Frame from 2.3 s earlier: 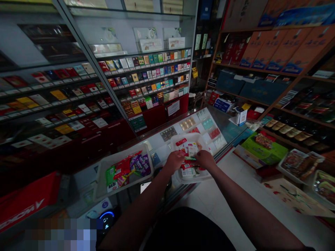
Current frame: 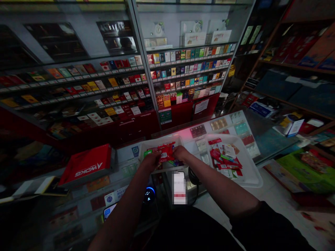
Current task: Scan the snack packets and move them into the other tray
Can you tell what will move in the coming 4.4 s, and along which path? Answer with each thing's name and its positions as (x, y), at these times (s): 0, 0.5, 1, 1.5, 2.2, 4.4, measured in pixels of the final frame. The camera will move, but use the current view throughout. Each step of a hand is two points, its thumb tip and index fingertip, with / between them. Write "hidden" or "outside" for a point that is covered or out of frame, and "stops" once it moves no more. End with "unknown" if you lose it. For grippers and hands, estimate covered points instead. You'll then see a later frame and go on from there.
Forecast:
red snack packet: (165, 152) (179, 145) (196, 142) (200, 142) (201, 145) (237, 171)
left hand: (163, 151)/(163, 152) (178, 146)/(177, 146) (195, 144)/(192, 146) (199, 146)/(197, 147) (197, 149)/(197, 149) (240, 174)/(238, 171)

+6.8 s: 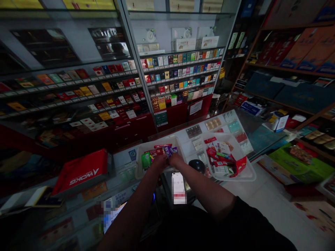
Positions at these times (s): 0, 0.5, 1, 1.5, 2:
purple candy stick: (167, 152) (167, 152) (178, 151) (190, 150) (200, 151)

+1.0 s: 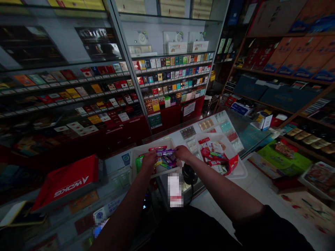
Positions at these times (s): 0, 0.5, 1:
purple candy stick: (173, 153) (185, 152) (195, 152)

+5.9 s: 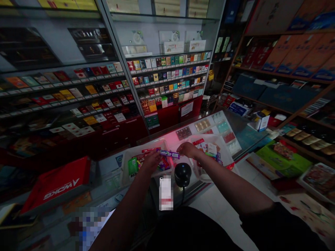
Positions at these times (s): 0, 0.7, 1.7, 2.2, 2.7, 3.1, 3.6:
purple candy stick: (170, 154) (176, 158) (202, 152) (218, 166) (226, 167) (224, 164) (224, 164)
left hand: (161, 151)/(160, 150) (164, 157)/(166, 155) (195, 153)/(196, 151) (214, 166)/(216, 165) (224, 174)/(224, 175) (220, 174)/(222, 176) (182, 163)/(184, 165)
right hand: (181, 154)/(178, 153) (188, 156)/(185, 155) (210, 148)/(208, 146) (224, 150)/(221, 150) (223, 156)/(221, 154) (219, 151)/(217, 150) (191, 151)/(190, 150)

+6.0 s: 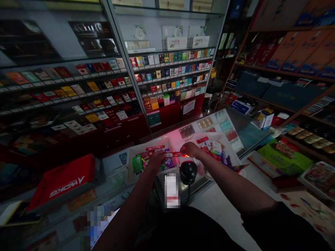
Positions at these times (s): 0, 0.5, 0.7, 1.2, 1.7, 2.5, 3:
red candy stick: (175, 154) (189, 155) (192, 156) (196, 155) (212, 152) (238, 161) (237, 166)
left hand: (166, 155)/(166, 154) (176, 156)/(178, 155) (178, 157)/(180, 156) (180, 156)/(183, 155) (199, 154)/(201, 153) (230, 171)/(231, 171) (227, 171)/(227, 170)
right hand: (184, 153)/(182, 153) (198, 152)/(194, 151) (201, 154)/(197, 153) (204, 154)/(200, 152) (215, 150)/(212, 148) (233, 151)/(227, 151) (219, 147)/(218, 149)

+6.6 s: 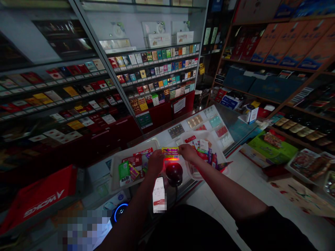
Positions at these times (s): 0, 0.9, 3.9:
yellow and pink candy packet: (170, 153) (197, 149) (198, 153)
yellow and pink candy packet: (133, 172) (133, 172) (138, 162)
left hand: (163, 155)/(164, 152) (196, 149)/(193, 147) (132, 164)/(134, 163)
right hand: (180, 152)/(179, 154) (203, 146)/(203, 146) unknown

